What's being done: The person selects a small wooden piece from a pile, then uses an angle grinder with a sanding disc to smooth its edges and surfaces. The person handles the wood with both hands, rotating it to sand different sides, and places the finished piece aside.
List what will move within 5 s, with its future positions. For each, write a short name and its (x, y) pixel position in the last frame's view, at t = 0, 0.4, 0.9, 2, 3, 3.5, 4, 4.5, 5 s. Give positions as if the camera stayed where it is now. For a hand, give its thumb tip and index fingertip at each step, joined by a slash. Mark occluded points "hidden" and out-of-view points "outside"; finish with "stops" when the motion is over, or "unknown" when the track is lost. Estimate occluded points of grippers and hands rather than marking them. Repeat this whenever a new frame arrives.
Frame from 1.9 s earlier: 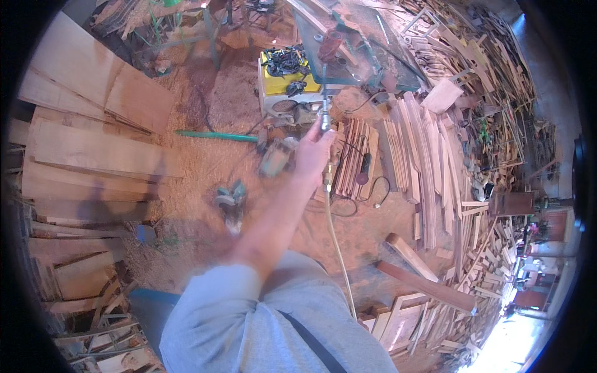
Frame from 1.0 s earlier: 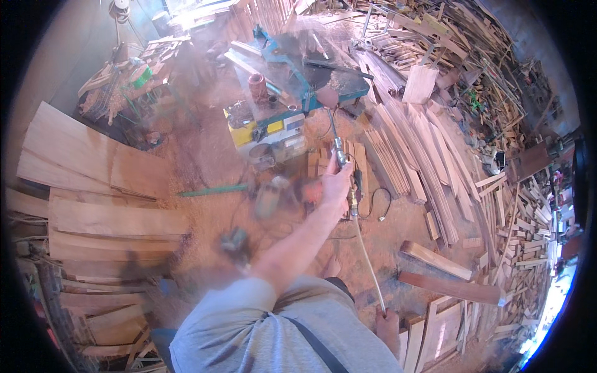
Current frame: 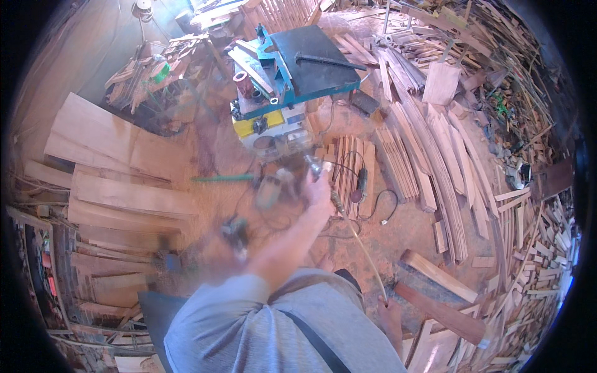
metal air blow gun with hose: (316, 171) (305, 183) (327, 169) (352, 160) (337, 161) (362, 169) (364, 170) (356, 169) (337, 165)
left hand: (326, 172)/(321, 165) (310, 190)/(308, 180) (334, 176)/(326, 164) (328, 145)/(327, 142) (306, 142)/(304, 144) (331, 131)/(330, 137) (331, 132)/(330, 137) (323, 134)/(323, 139) (306, 144)/(303, 143)
right hand: (379, 299)/(382, 306) (365, 308)/(369, 311) (363, 301)/(368, 306) (337, 274)/(338, 281) (331, 271)/(332, 277) (349, 272)/(357, 274) (352, 272)/(359, 275) (348, 273)/(355, 275) (332, 272)/(334, 278)

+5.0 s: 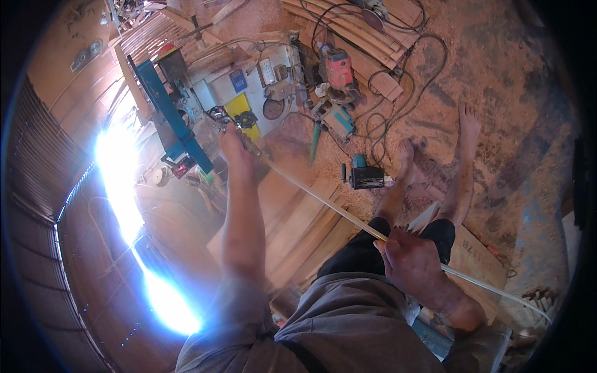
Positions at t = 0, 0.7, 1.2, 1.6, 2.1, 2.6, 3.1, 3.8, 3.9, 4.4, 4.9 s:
metal air blow gun with hose: (229, 126) (281, 146) (314, 185) (374, 234) (489, 309) (433, 364) hidden hidden hidden hidden hidden
left hand: (230, 123)/(231, 123) (290, 144)/(296, 146) (325, 180)/(330, 186) (360, 209)/(365, 207) (357, 172)/(356, 171) (499, 193)/(498, 176) (431, 202)/(424, 186) (366, 213)/(372, 213) (362, 210)/(367, 210) (320, 209)/(335, 205) (327, 196)/(333, 195)
right hand: (379, 249)/(393, 252) (389, 275)/(399, 274) (386, 297)/(400, 295) (355, 263)/(370, 257) (488, 314)/(492, 305) (434, 365)/(438, 360) (501, 302)/(505, 293) (447, 169)/(463, 167) (396, 167)/(411, 160) (361, 112)/(375, 119) (334, 137)/(338, 142)

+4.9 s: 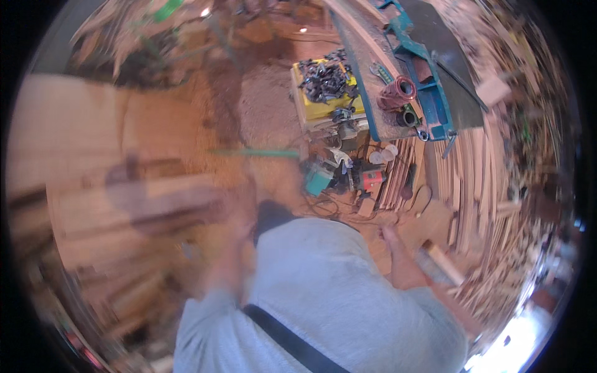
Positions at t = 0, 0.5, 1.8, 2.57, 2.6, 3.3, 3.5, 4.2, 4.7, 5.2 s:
dark router bit: hidden hidden hidden (315, 77) (314, 78) (338, 99) (352, 89) (382, 92) (379, 91) (374, 88)
left hand: (252, 221)/(253, 223) (169, 140)/(170, 142) (270, 75)/(273, 73) (292, 92)/(309, 70) (292, 92)/(308, 70) (301, 64)/(312, 58) stops
right hand: (379, 222)/(379, 226) (285, 155)/(293, 169) (314, 114)/(315, 119) (312, 77)/(318, 81) (311, 78)/(317, 81) (335, 98)/(338, 103) (347, 88)/(356, 93) (378, 88)/(385, 91) (375, 88)/(380, 90) (370, 87)/(375, 88)

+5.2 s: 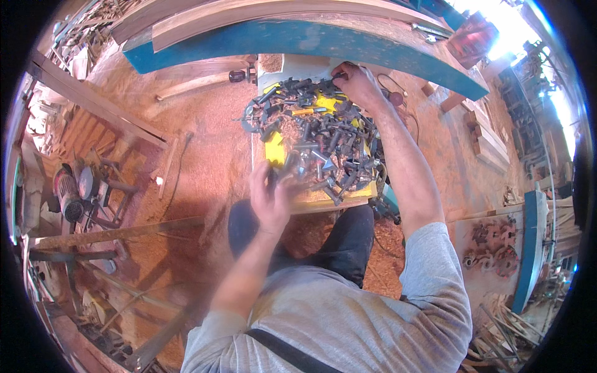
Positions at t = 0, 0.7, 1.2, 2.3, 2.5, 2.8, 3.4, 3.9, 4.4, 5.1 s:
profiled router bit with bearing: hidden hidden (313, 66) (331, 116) (341, 144) (343, 179) (362, 187) (367, 188) (369, 205) (351, 216)
left hand: (279, 181)/(268, 163) (284, 183)/(271, 164) (282, 183)/(271, 163) (280, 181)/(268, 163) (286, 186)/(275, 164) (326, 181)/(324, 170) (352, 189)/(353, 182) (348, 181)/(352, 179) (353, 203)/(357, 200) (347, 227)/(346, 223)
right hand: (337, 80)/(337, 74) (335, 82)/(337, 78) (310, 79)/(307, 74) (341, 120)/(343, 108) (352, 147)/(355, 135) (357, 187)/(360, 175) (376, 191)/(380, 187) (377, 199)/(378, 186) (376, 210)/(378, 197) (358, 217)/(357, 209)

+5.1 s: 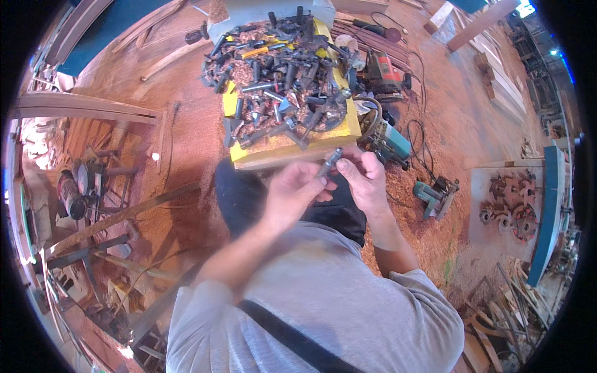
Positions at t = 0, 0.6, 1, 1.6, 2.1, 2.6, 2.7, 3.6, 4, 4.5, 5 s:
yellow box topped with router bits: (283, 89) (283, 89) (283, 89) (283, 89) (283, 89) (283, 89) (283, 89) (286, 87) (282, 86) (279, 84) (284, 103)
profiled router bit with bearing: (330, 162) (338, 162) (340, 166) (338, 169) (345, 165) (371, 141) (370, 139) (369, 128) (366, 132) (364, 132) (406, 137)
left hand: (323, 176)/(324, 172) (332, 176)/(334, 173) (333, 179)/(329, 168) (335, 182)/(333, 169) (257, 166)/(246, 150) (247, 146)/(231, 125) (245, 146)/(231, 125) (234, 140)/(232, 116) (226, 142)/(227, 118) (221, 145)/(219, 122) (229, 151)/(224, 132)
right hand: (340, 163)/(338, 154) (348, 161)/(345, 161) (349, 166)/(346, 161) (348, 168)/(354, 169) (351, 164)/(353, 163) (383, 125)/(381, 130) (381, 121)/(379, 127) (370, 123)/(366, 125) (338, 133)/(350, 116) (339, 132)/(349, 117) (339, 145)/(347, 138)

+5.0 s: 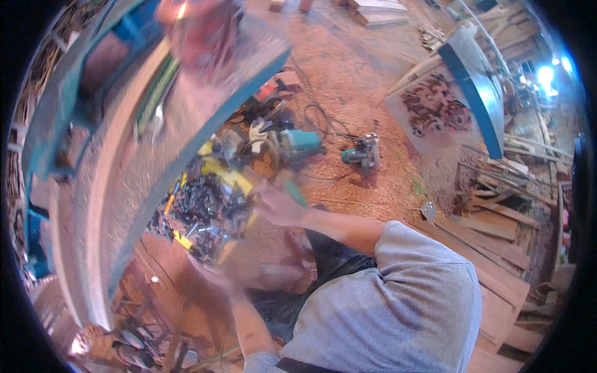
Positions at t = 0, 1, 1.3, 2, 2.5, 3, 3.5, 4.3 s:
profiled router bit with bearing: (293, 181) (355, 146) (364, 90) outside outside outside outside outside
left hand: (204, 265)/(190, 254) (355, 162)/(348, 155) (366, 98)/(367, 110) outside outside outside outside outside
right hand: (258, 211)/(260, 201) (357, 143)/(352, 142) (370, 82)/(360, 85) outside outside outside outside outside

